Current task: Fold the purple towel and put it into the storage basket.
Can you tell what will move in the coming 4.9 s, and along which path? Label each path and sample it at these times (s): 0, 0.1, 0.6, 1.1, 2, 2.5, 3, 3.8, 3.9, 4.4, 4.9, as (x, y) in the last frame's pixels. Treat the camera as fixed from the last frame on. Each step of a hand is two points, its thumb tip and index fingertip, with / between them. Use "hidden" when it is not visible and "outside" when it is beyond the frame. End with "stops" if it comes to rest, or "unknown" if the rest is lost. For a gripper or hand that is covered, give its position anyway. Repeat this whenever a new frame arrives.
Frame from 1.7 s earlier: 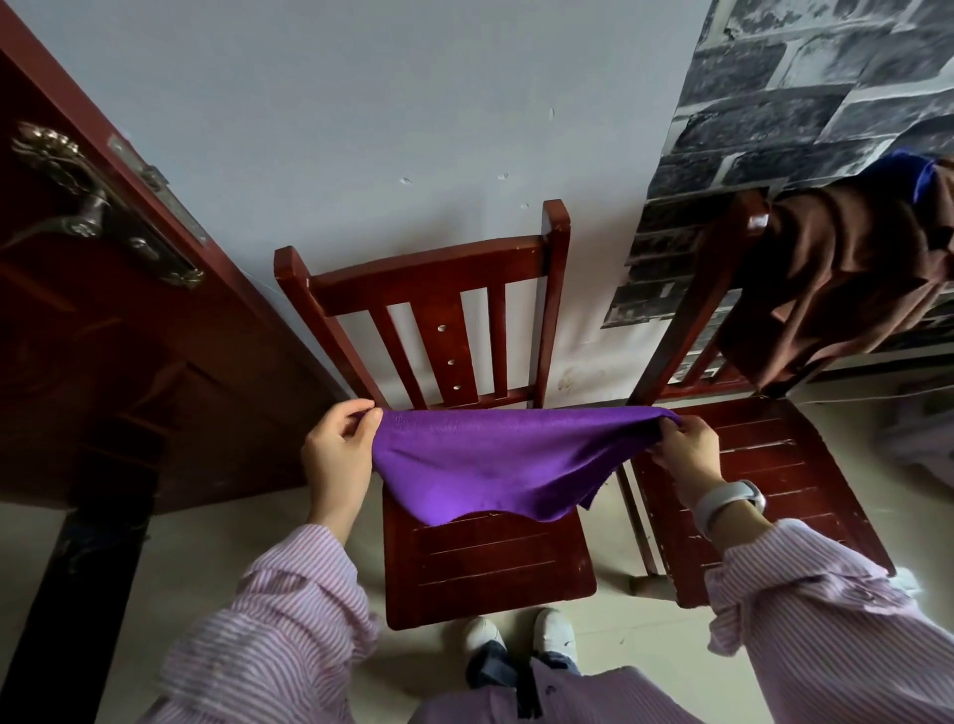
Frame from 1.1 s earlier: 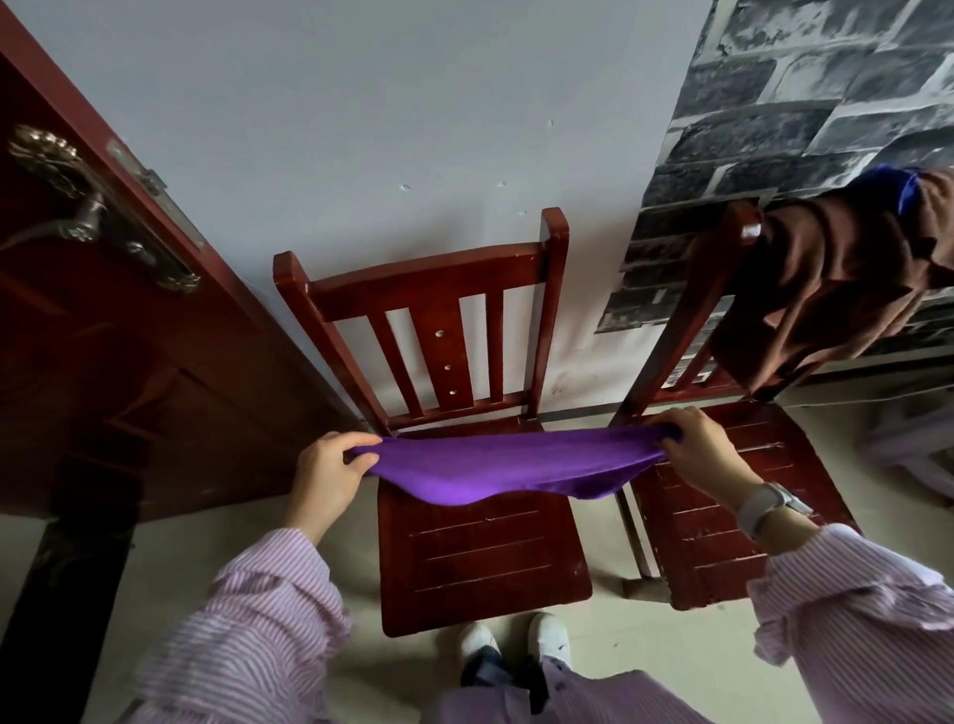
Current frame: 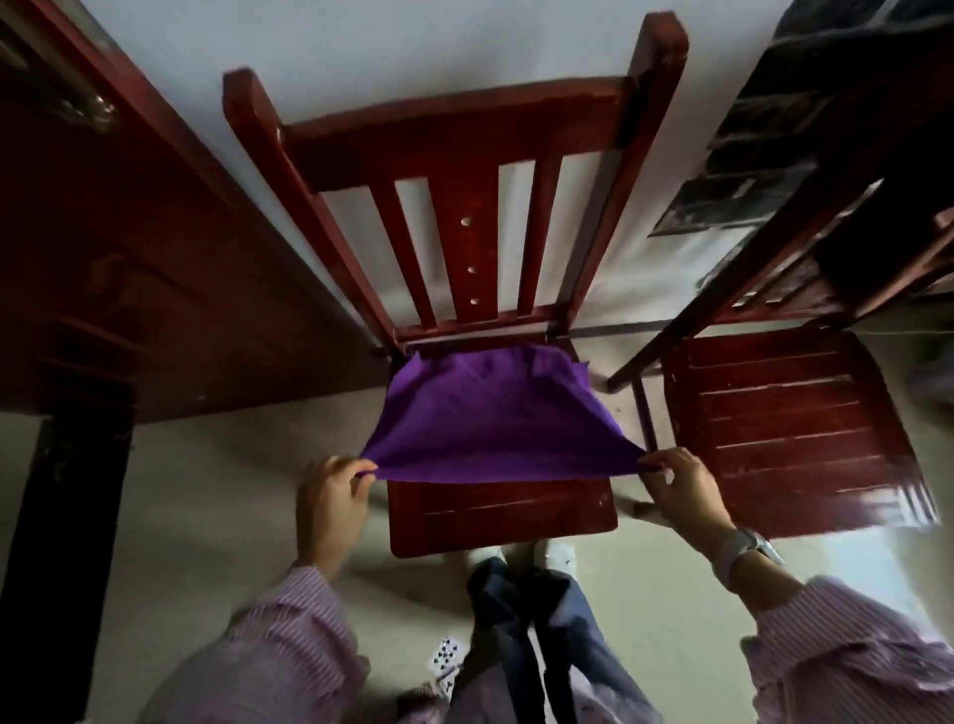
purple towel: (496, 418) (498, 448) (492, 462) (497, 459) (505, 467) stops
left hand: (364, 479)/(369, 469) (382, 521)/(387, 512) (390, 505)/(394, 497) (411, 411)/(383, 403) (434, 475)/(436, 475) (415, 389)/(416, 392) (419, 377)/(416, 377) (473, 388)/(473, 382) (475, 390)/(473, 386) (467, 384)/(471, 384) (484, 385)/(484, 382)
right hand: (644, 470)/(639, 465) (630, 520)/(625, 513) (612, 515)/(609, 529) (566, 401)/(574, 398) (589, 492)/(593, 494) (603, 395)/(597, 388) (597, 384)/(597, 385) (521, 393)/(519, 388) (520, 402)/(521, 393) (524, 379)/(522, 376) (530, 391)/(529, 386)

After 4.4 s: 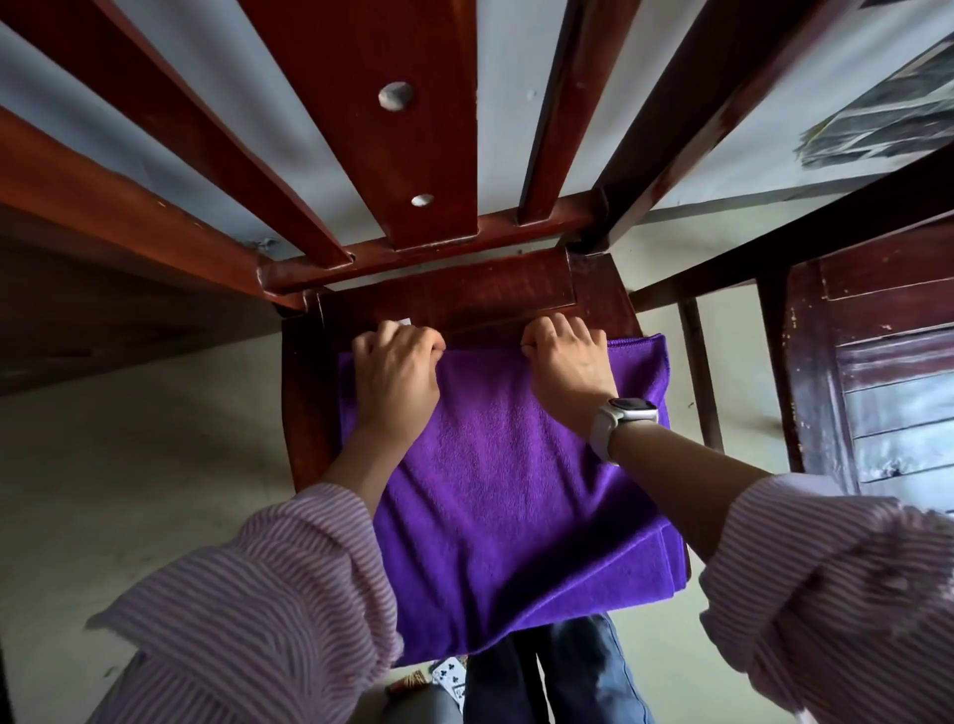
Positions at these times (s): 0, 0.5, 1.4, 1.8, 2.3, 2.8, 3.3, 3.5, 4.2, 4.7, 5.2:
purple towel: (507, 493) (509, 494) (513, 505) (526, 611) outside outside hidden (564, 549) (495, 526) (489, 471) (494, 464)
left hand: (428, 356)/(436, 356) (459, 358)/(460, 349) (444, 379)/(434, 367) (364, 520)/(357, 516) outside outside unknown
right hand: (532, 341)/(526, 334) (543, 363)/(541, 351) (589, 368)/(590, 342) (744, 507)/(673, 433) outside unknown

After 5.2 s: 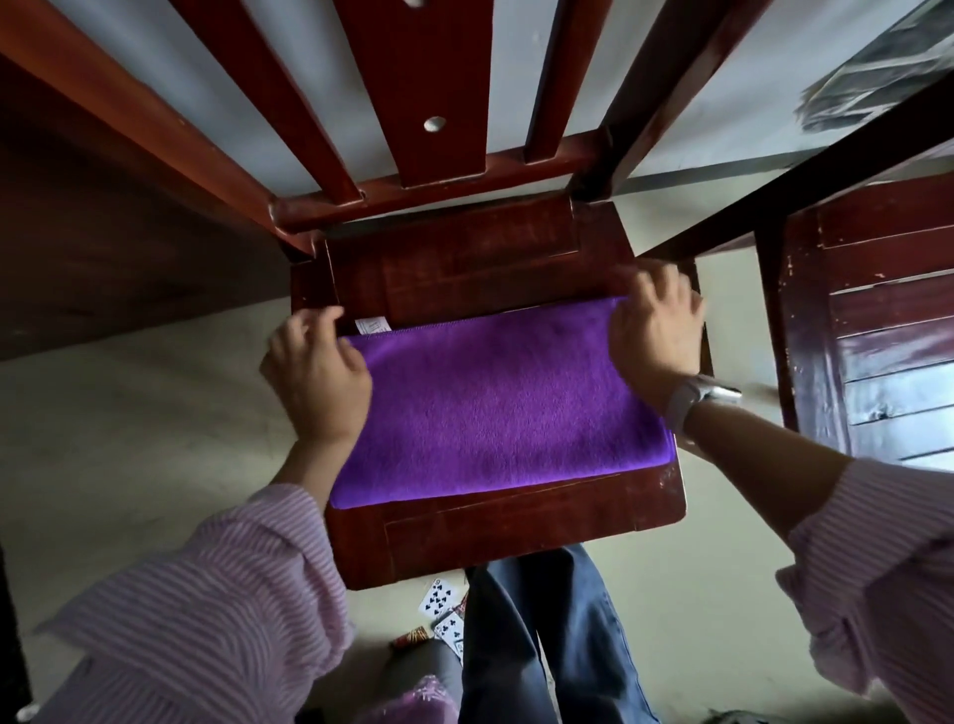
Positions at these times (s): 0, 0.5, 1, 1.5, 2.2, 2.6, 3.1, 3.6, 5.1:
purple towel: (499, 403) (487, 402) (490, 399) (495, 399) (437, 397) (414, 414) (402, 417) (406, 415) (598, 450)
left hand: (338, 342)/(334, 312) (404, 383)/(390, 337) (441, 465)/(431, 414) (424, 485)/(405, 432) (362, 403)/(403, 410) (378, 411)/(371, 410) (319, 431)/(310, 423) (411, 447)/(389, 397) (476, 391)/(535, 404)
right hand: (619, 309)/(615, 275) (557, 371)/(549, 328) (535, 463)/(521, 408) (652, 456)/(653, 466) (441, 469)/(448, 448) (470, 464)/(453, 417) (441, 465)/(435, 426) (432, 406)/(409, 362) (688, 432)/(664, 369)

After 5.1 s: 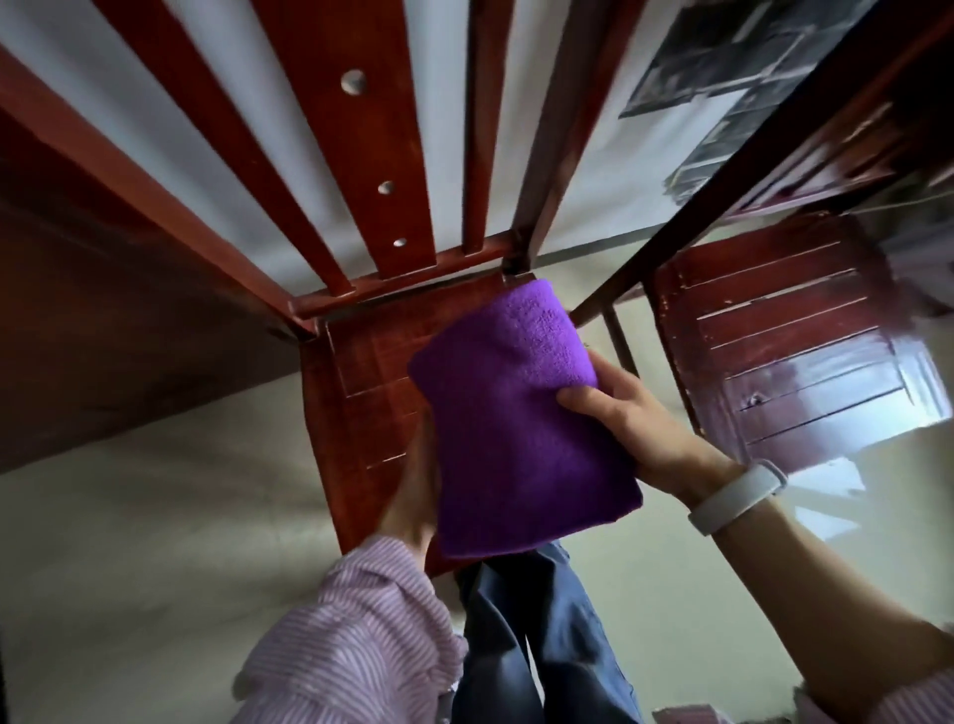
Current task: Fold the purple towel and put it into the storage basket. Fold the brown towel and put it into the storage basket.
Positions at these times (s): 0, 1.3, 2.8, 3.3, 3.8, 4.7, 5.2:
purple towel: (522, 425) outside outside outside outside outside hidden
left hand: (444, 406)/(485, 410) outside outside outside outside outside outside
right hand: (555, 395)/(541, 364) outside outside outside outside outside outside

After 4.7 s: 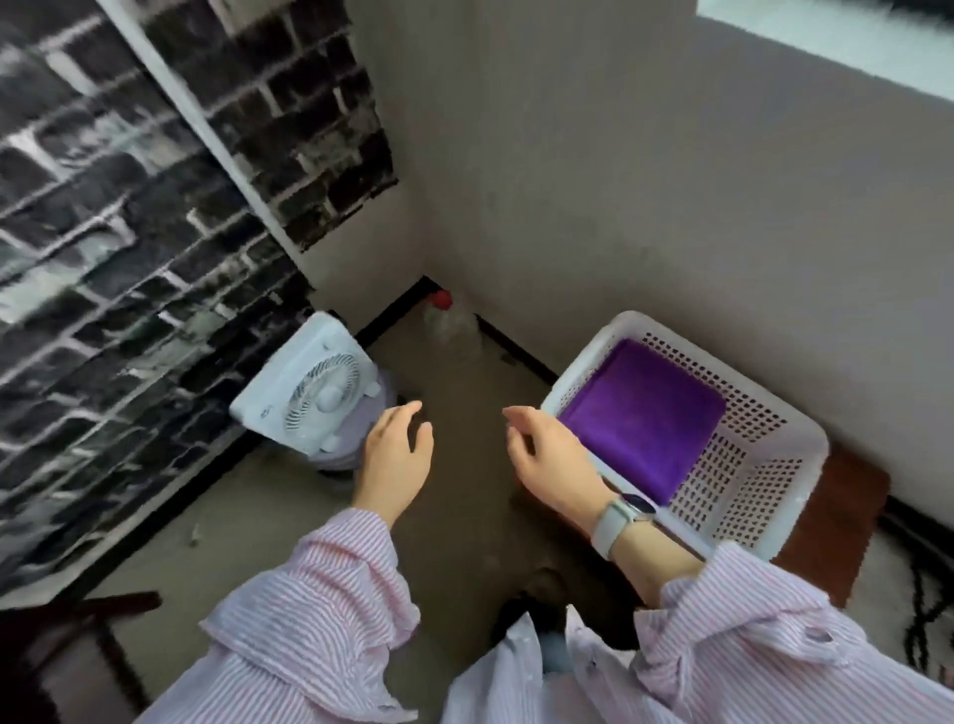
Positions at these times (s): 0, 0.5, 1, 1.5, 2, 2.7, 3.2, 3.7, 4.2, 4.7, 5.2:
left hand: (420, 424)/(413, 404) outside outside outside outside outside unknown
right hand: (506, 428)/(497, 406) outside outside outside outside unknown

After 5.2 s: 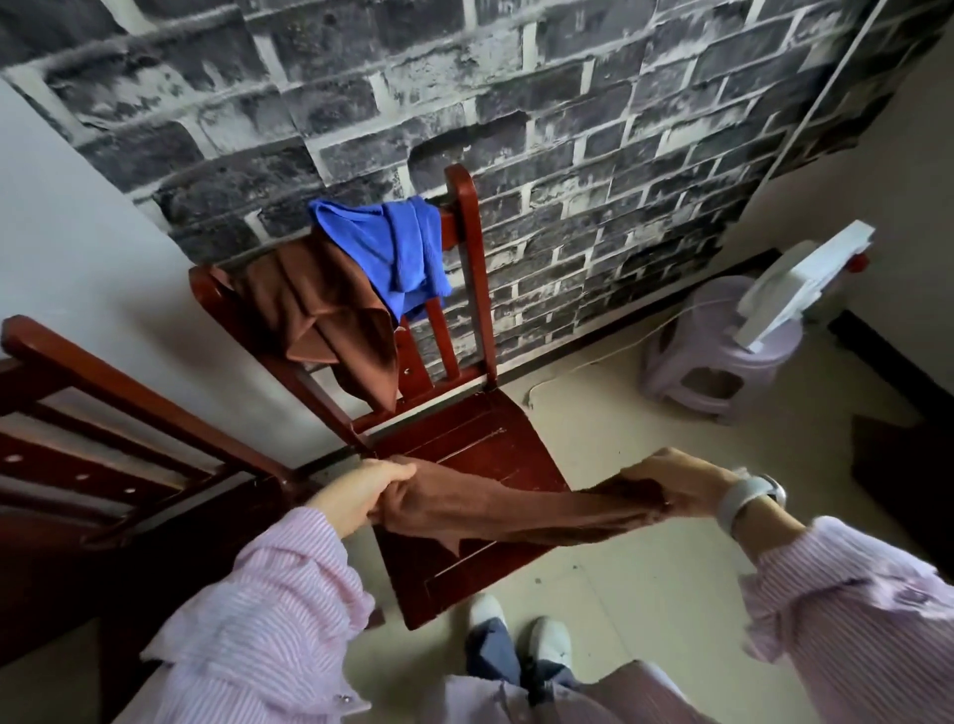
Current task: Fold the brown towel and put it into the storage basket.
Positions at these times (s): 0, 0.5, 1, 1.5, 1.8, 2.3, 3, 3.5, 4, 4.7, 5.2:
brown towel: (507, 509) (499, 457) (503, 518) (465, 449) (461, 443) (469, 506) (469, 509) (461, 492) (466, 491) (466, 494) (469, 499)
left hand: (417, 465)/(416, 477) (377, 401)/(372, 428) (388, 484)/(385, 488) (342, 414)/(355, 406) (349, 502)/(361, 493) (388, 565)/(391, 558) (396, 467)/(392, 466) (409, 470)/(407, 471) (383, 435)/(382, 430) (393, 464)/(390, 468) (388, 480)/(382, 479)
right hand: (620, 476)/(621, 493) (643, 373)/(649, 388) (632, 480)/(632, 493) (601, 385)/(581, 372) (587, 461)/(571, 456) (575, 536)/(572, 534) (527, 442)/(538, 447) (537, 449)/(533, 443) (524, 417)/(519, 414) (532, 436)/(534, 454) (545, 446)/(548, 446)

